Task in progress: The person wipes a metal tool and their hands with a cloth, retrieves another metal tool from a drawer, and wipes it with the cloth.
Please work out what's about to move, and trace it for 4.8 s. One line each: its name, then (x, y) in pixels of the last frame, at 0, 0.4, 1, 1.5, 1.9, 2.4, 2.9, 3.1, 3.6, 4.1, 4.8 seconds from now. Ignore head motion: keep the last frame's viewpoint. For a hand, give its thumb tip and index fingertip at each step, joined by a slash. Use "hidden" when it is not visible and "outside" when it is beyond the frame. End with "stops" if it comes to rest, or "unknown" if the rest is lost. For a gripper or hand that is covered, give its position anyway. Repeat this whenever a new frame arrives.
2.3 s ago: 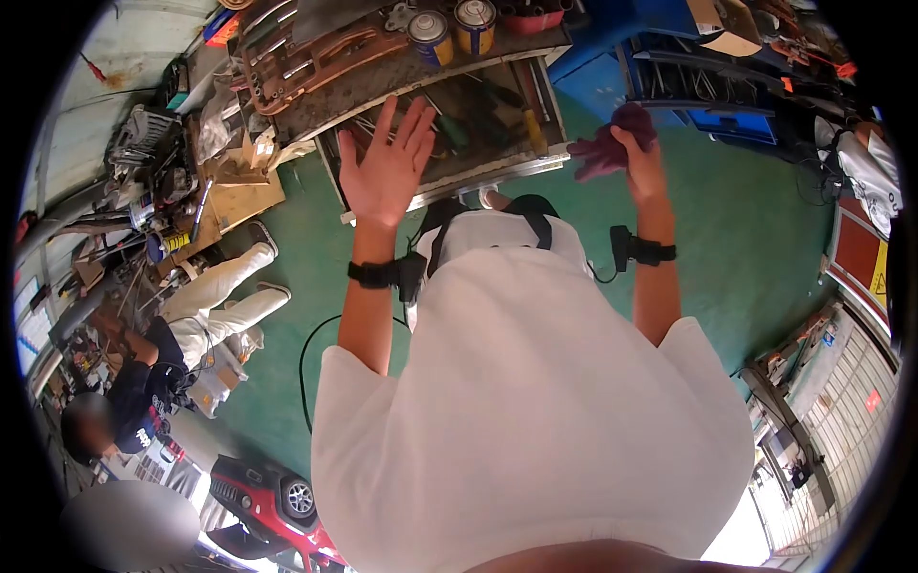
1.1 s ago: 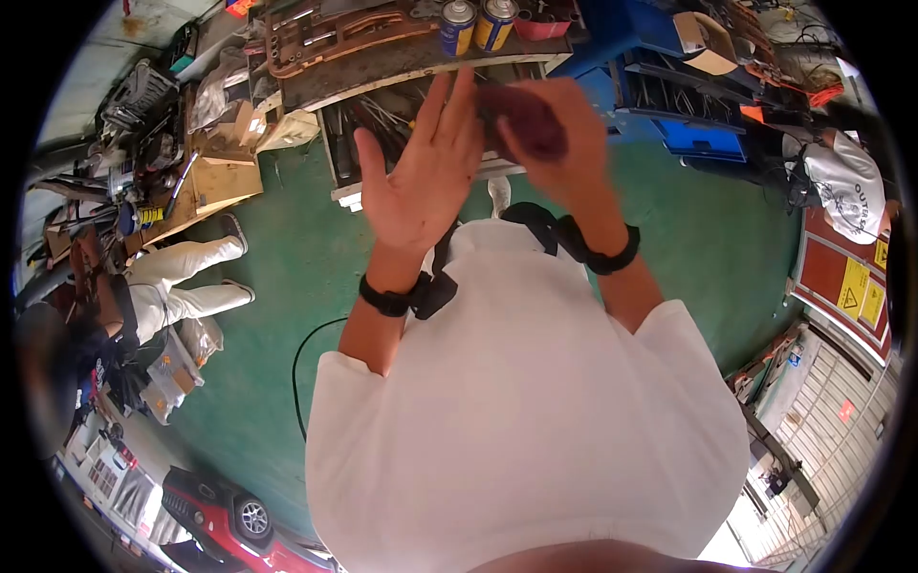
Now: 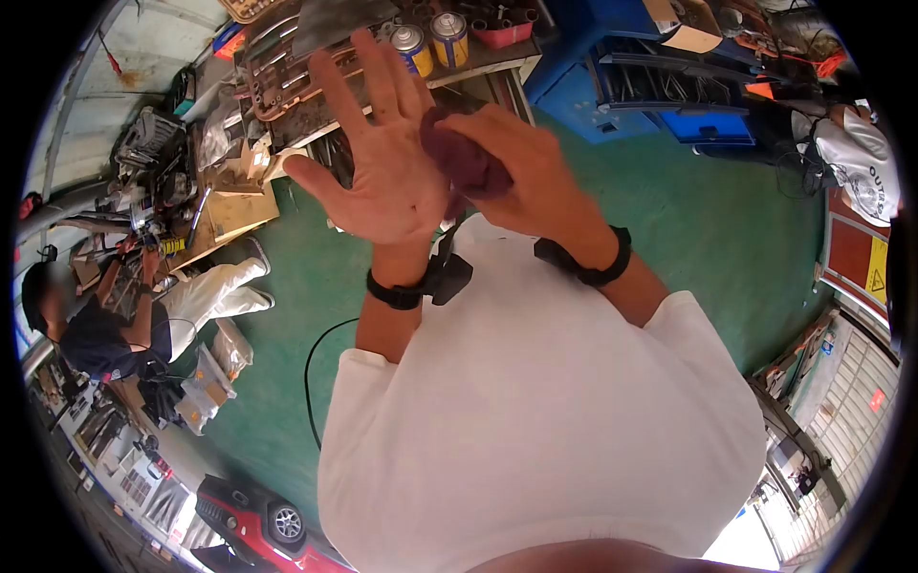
maroon cloth: (462, 158) (421, 193) (442, 235) (490, 238) (513, 232) (533, 235) (572, 224) (597, 238) (638, 247) (628, 219) (635, 202)
left hand: (277, 165)/(323, 55) (286, 148)/(327, 51) (282, 174)/(322, 75) (297, 181)/(338, 74) (372, 156)/(420, 92) (380, 159)/(432, 90) (387, 211)/(452, 91) (434, 213)/(477, 99) (472, 197)/(519, 85) (516, 197)/(548, 84) (564, 216)/(569, 90)
right hand: (461, 190)/(446, 126) (443, 209)/(405, 164) (453, 252)/(423, 221) (484, 238)/(474, 201) (516, 243)/(505, 235) (537, 241)/(522, 230) (553, 226)/(559, 211) (576, 233)/(590, 223) (613, 238)/(632, 231) (615, 216)/(631, 208) (614, 201)/(634, 181)

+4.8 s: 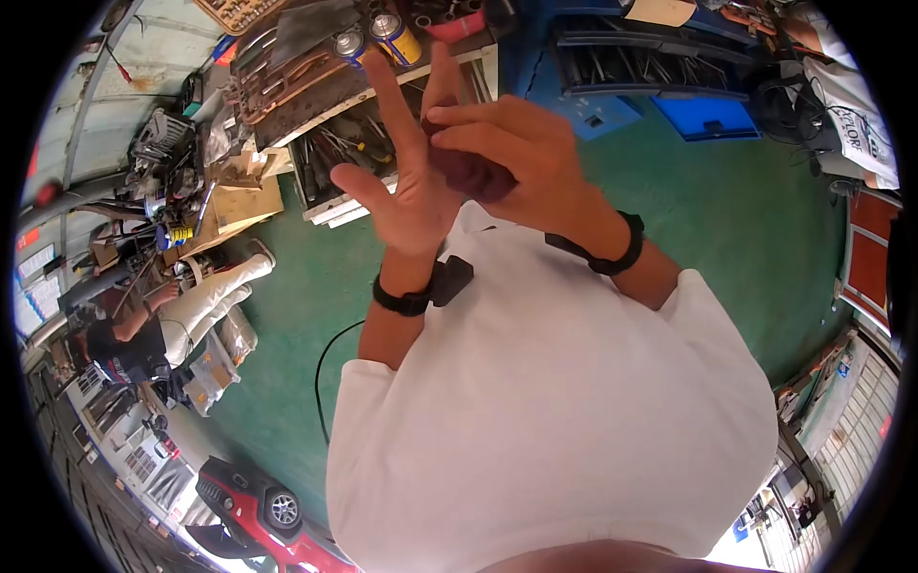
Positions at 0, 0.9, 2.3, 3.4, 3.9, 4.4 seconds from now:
maroon cloth: (470, 166) (465, 193) (468, 121) (546, 104) (472, 156) (326, 181)
left hand: (310, 186)/(362, 65) (302, 242)/(321, 87) (326, 164)/(385, 55) (305, 156)/(338, 112) (484, 183)/(480, 139) (326, 199)/(302, 180)
right hand: (456, 169)/(445, 138) (448, 190)/(437, 152) (460, 133)/(457, 87) (555, 78)/(571, 68) (474, 140)/(479, 141) (477, 157)/(480, 151)

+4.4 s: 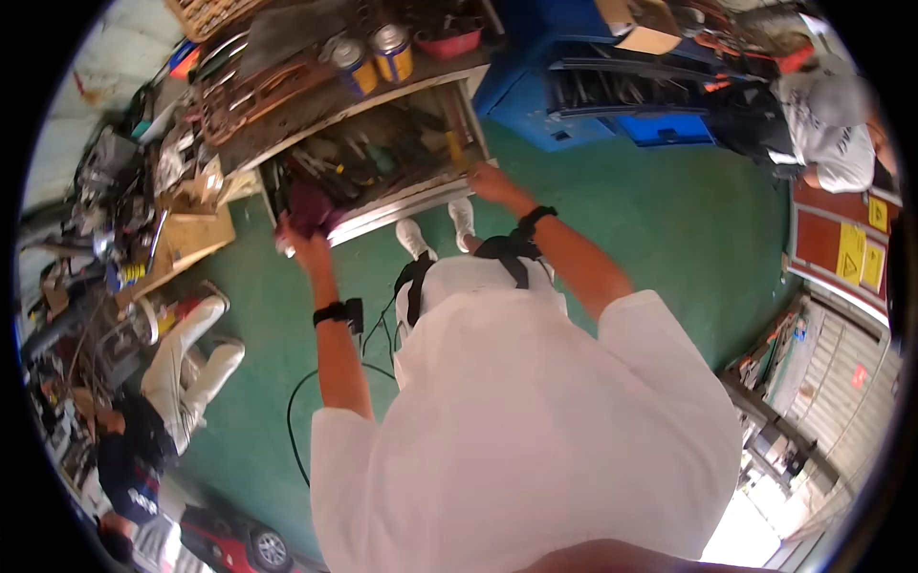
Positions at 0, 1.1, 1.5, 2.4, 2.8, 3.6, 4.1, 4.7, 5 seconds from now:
maroon cloth: (310, 209) (311, 219) (322, 215) (540, 156) (553, 131) (586, 145) (549, 116) (536, 100) (545, 98)
large silver hex key: hidden hidden hidden hidden hidden (587, 108) (587, 108) (584, 109) (598, 125)
blue tool cabinet drawer of hex keys: (625, 92) (625, 92) (625, 92) (642, 93) (641, 100) (648, 121) stops
left hand: (311, 229)/(283, 209) (311, 248)/(309, 221) (332, 239)/(318, 220) (536, 162)/(524, 147) (556, 138)/(542, 126) (584, 150)/(583, 137) (545, 103)/(529, 108) (525, 92)/(506, 87) (543, 92)/(527, 82)
right hand: (467, 179)/(468, 173) (466, 201)/(475, 161) (564, 145)/(575, 127) (618, 123)/(620, 107) (620, 132)/(621, 121) (589, 140)/(596, 130) (586, 132)/(596, 129) (579, 116)/(587, 119) (593, 129)/(595, 128)

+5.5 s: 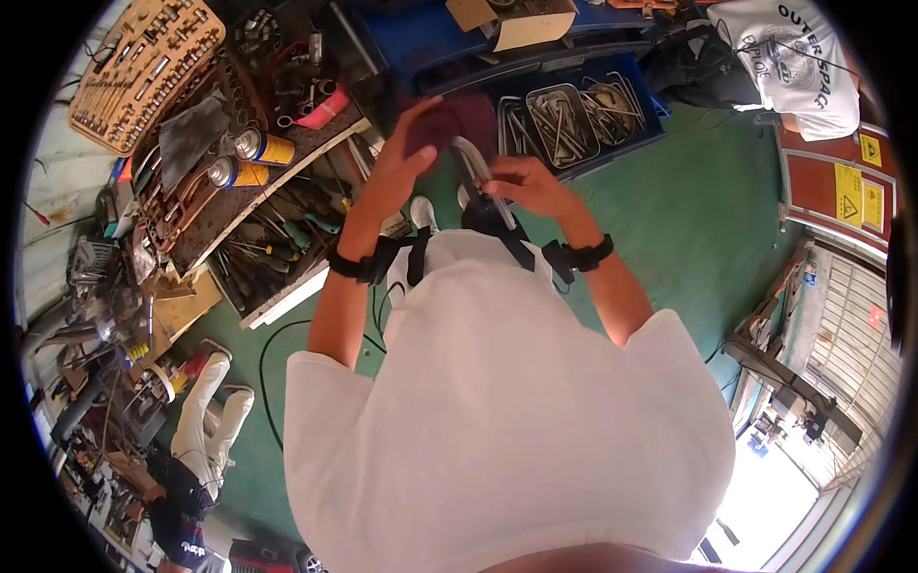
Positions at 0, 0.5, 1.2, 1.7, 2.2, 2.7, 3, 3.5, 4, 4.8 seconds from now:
maroon cloth: (452, 126) (444, 170) (432, 174) (453, 158) (446, 167) (457, 201) (471, 223) (412, 146) (400, 154) (452, 150)
large silver hex key: (485, 180) (469, 206) (467, 124) (483, 112) (477, 110) (501, 142) (525, 154) (509, 135) (538, 153) (401, 117)
left hand: (434, 147)/(437, 105) (416, 202)/(426, 118) (430, 177)/(416, 133) (448, 152)/(428, 124) (438, 162)/(416, 119) (435, 197)/(434, 141) (465, 238)/(475, 161) (428, 154)/(399, 117) (401, 176)/(367, 125) (459, 137)/(434, 97)
right hand: (486, 189)/(478, 186) (476, 222)/(475, 213) (486, 181)/(495, 172) (435, 218)/(432, 189) (500, 157)/(488, 147) (575, 128)/(565, 119) (607, 115)/(591, 101) (603, 136)/(594, 121) (586, 137)/(598, 124) (520, 164)/(551, 114)

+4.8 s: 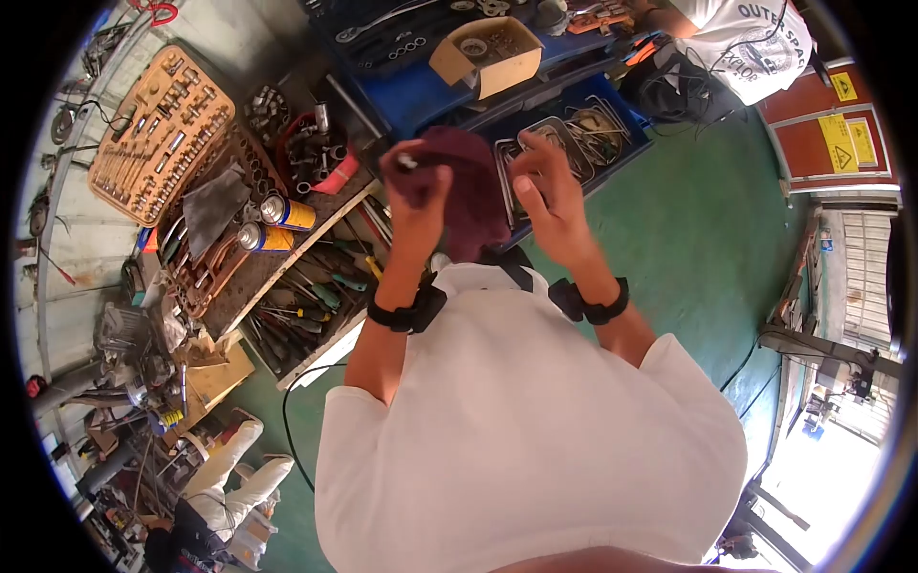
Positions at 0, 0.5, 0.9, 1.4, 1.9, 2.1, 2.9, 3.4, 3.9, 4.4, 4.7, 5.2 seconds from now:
maroon cloth: (456, 183) (473, 196) (467, 183) (512, 151) (514, 148) (514, 146) (526, 166) (517, 156) (510, 168) (558, 153) (506, 169) (516, 158)
large silver hex key: (409, 162) hidden hidden hidden hidden hidden hidden hidden (614, 143) (682, 154) (607, 182) (625, 180)
left hand: (460, 172)/(433, 141) (478, 189)/(458, 174) (479, 187)/(462, 171) (504, 254)/(472, 185) (480, 244)/(473, 212) (479, 224)/(447, 174) (512, 232)/(493, 190) (489, 211)/(476, 182) (485, 216)/(468, 195) (482, 224)/(466, 170) (503, 229)/(486, 180) (433, 204)/(423, 170)
right hand: (514, 183)/(530, 136) (459, 246)/(468, 150) (455, 226)/(460, 160) (508, 151)/(495, 142) (511, 149)/(511, 124) (511, 141)/(510, 124) (538, 174)/(534, 147) (516, 165)/(519, 137) (509, 185)/(511, 157) (531, 172)/(581, 135) (489, 194)/(499, 164) (529, 167)/(511, 154)

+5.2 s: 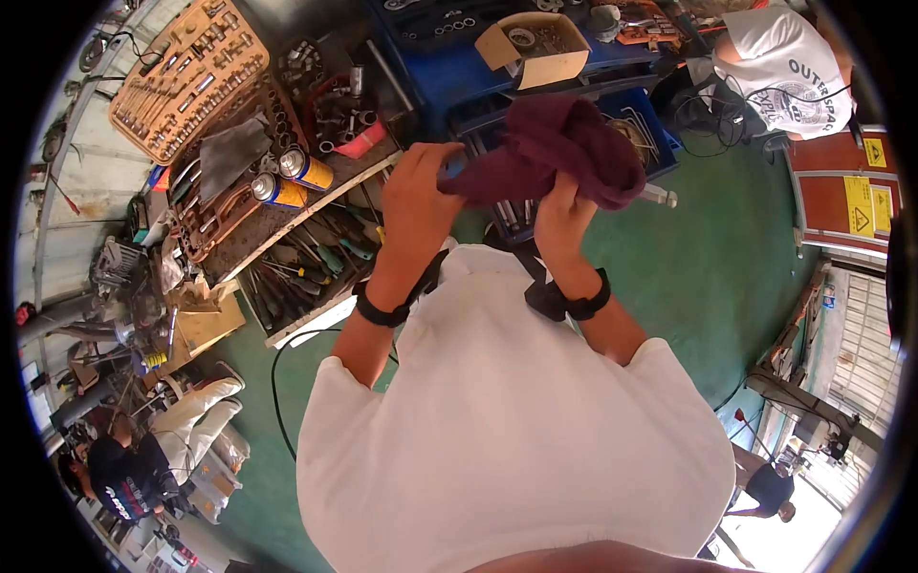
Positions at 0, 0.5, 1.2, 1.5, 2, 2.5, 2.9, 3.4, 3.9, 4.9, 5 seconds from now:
maroon cloth: (552, 152) (545, 154) (524, 184) (566, 165) (504, 152) (550, 117) (527, 145) (509, 169) (571, 157) (562, 158) (545, 160)
large silver hex key: (656, 195) (648, 174) (638, 230) (699, 192) (629, 191) (631, 191) (632, 191) (635, 191) hidden hidden hidden
left hand: (460, 183)/(456, 147) (510, 204)/(501, 173) (513, 217)/(495, 154) (502, 231)/(499, 179) (478, 202)/(488, 165) (430, 181)/(424, 143) (420, 215)/(424, 158) (419, 209)/(410, 174) (479, 216)/(474, 209) (487, 188)/(487, 183) (480, 190)/(478, 184)
right hand: (564, 163)/(547, 147) (555, 159)/(553, 142) (508, 209)/(499, 186) (547, 179)/(581, 132) (486, 180)/(488, 148) (572, 118)/(560, 79) (507, 167)/(535, 106) (503, 208)/(534, 143) (590, 158)/(590, 117) (596, 160)/(593, 128) (601, 159)/(610, 142)

